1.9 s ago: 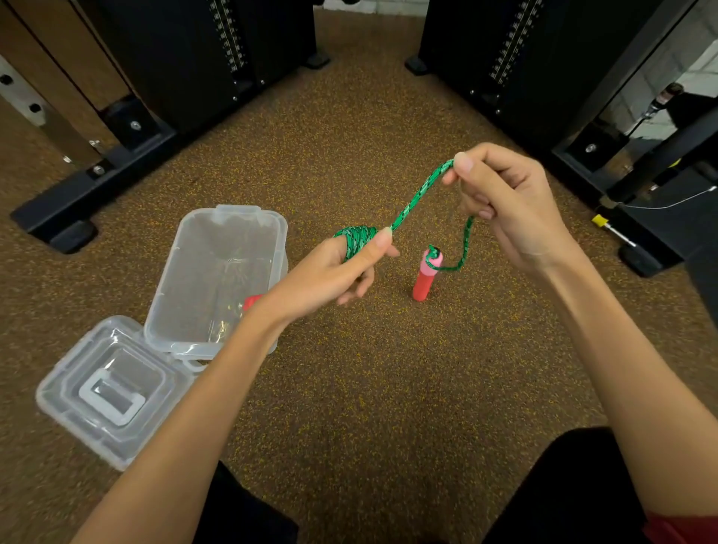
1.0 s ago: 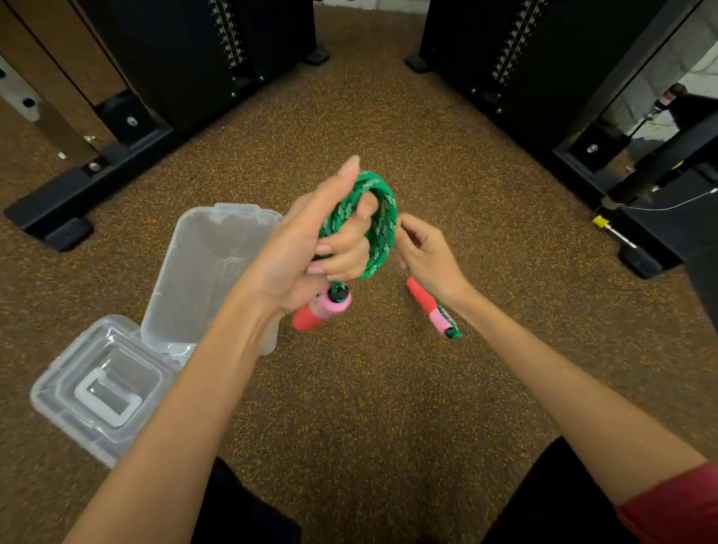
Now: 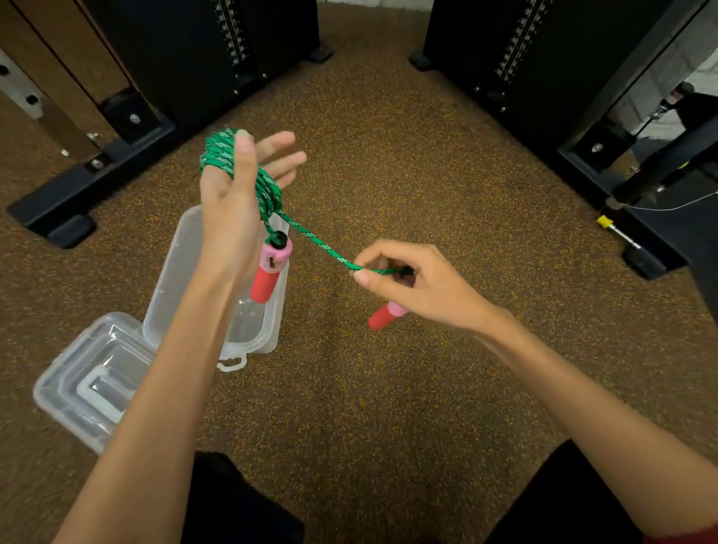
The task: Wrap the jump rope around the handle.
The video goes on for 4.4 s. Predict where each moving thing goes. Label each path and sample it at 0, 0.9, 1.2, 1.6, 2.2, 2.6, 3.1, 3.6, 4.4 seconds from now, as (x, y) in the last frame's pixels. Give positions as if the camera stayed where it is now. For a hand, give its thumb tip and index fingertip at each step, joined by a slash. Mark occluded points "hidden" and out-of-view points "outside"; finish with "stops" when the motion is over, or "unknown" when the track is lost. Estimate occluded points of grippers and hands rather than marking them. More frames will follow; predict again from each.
green jump rope with red and pink handles: (252, 185) (384, 234) (390, 246) (380, 229) (296, 181) (298, 197) (336, 218) (370, 237) (372, 253)
left hand: (247, 137)/(284, 141) (421, 228)/(398, 264) (417, 216)/(407, 250) (386, 177)/(393, 218) (261, 122)/(286, 138) (295, 152)/(320, 151) (372, 196)/(358, 241) (378, 191)/(375, 255) (403, 211)/(365, 254)
right hand: (357, 275)/(355, 275) (416, 183)/(419, 207) (413, 183)/(423, 207) (416, 193)/(411, 226) (362, 261)/(353, 272) (345, 272)/(349, 289) (356, 252)/(356, 257) (371, 240)/(392, 238) (395, 211)/(355, 229)

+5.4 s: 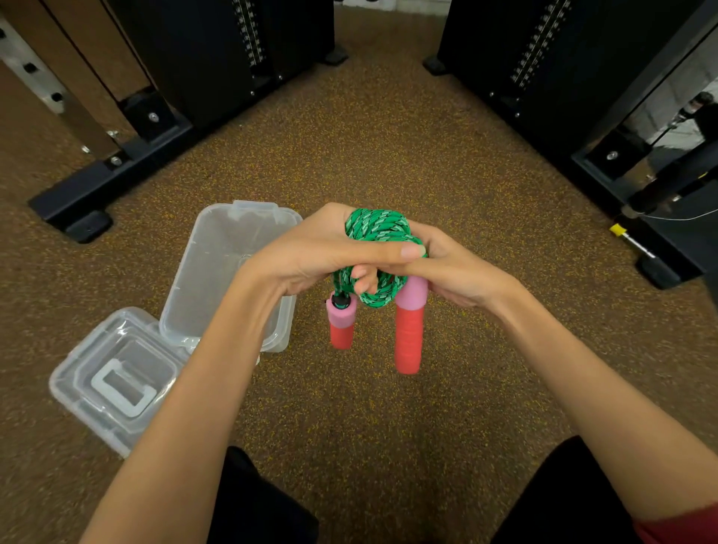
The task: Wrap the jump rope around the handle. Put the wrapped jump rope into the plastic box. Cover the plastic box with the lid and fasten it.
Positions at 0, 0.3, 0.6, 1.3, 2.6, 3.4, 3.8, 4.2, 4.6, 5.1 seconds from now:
green jump rope with red and pink handles: (379, 258) (389, 247) (394, 227) (361, 176) (238, 236) (269, 256) (267, 269) (262, 273) (268, 273) (268, 273)
left hand: (419, 258)/(384, 273) (396, 254)/(395, 233) (390, 224)/(394, 199) (344, 167)/(341, 153) (221, 233)/(223, 244) (245, 256)/(249, 258) (244, 277)/(248, 260) (233, 270)/(237, 252) (114, 268)/(106, 247) (86, 396)/(48, 396)
right hand: (374, 265)/(361, 232) (396, 256)/(376, 223) (401, 243)/(397, 223) (359, 165)/(360, 153) (235, 232)/(234, 227) (267, 256)/(282, 249) (265, 274)/(279, 263) (255, 269)/(275, 251) (146, 224)/(144, 202) (108, 352)/(127, 318)

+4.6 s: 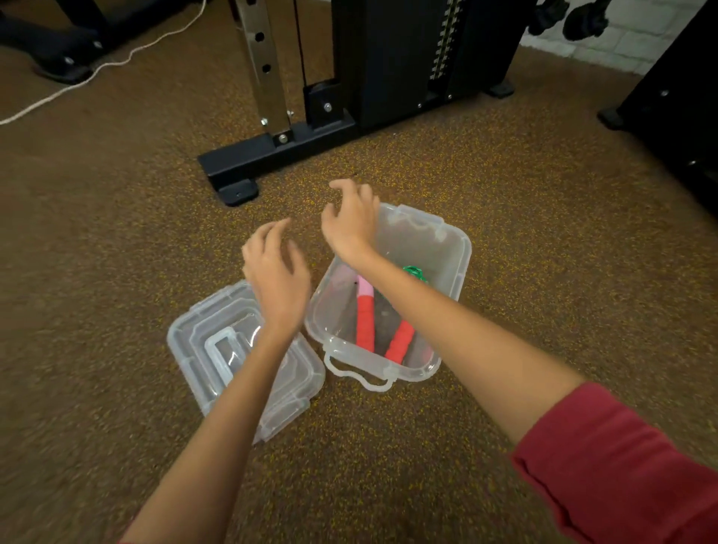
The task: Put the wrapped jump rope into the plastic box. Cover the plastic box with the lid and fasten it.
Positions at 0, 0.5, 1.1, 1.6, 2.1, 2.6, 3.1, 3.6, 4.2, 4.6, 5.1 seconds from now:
clear plastic lid with white handle: (245, 359) (241, 366) (232, 360) (231, 270) (392, 280) (399, 288) (399, 288) (386, 294) stops
left hand: (289, 241)/(288, 217) (201, 357)/(168, 345) (192, 361)/(157, 349) (176, 248)/(139, 219) (351, 239)/(340, 202) (362, 249)/(354, 213) (362, 247)/(354, 214) (416, 214)/(413, 190) (406, 212)/(388, 185) (384, 215)/(370, 195) (384, 215)/(370, 197)
right hand: (331, 205)/(333, 183) (237, 322)/(258, 292) (247, 339)/(266, 291) (261, 206)/(287, 158) (441, 239)/(467, 214) (449, 253)/(471, 229) (448, 255)/(466, 229) (447, 188)/(447, 191) (422, 195)/(427, 216) (408, 211)/(431, 211) (411, 211)/(433, 222)

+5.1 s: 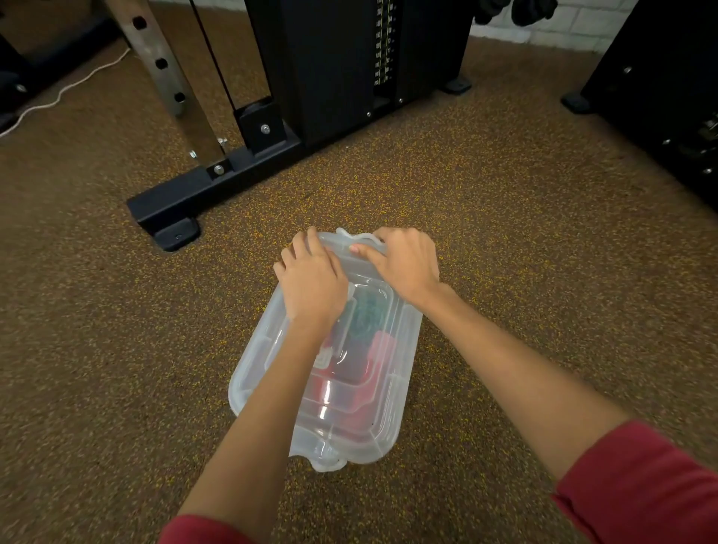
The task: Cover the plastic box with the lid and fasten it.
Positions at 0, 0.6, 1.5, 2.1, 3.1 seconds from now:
clear plastic lid with white handle: (331, 345) (346, 340) (332, 346) stops
left hand: (324, 251)/(307, 231) (295, 302)/(283, 266) (263, 400)/(211, 381) (244, 414)/(213, 385) (272, 451)/(278, 392)
right hand: (354, 243)/(384, 250) (345, 291)/(345, 268) (296, 422)/(296, 369) (293, 498)/(296, 374) (295, 466)/(290, 376)

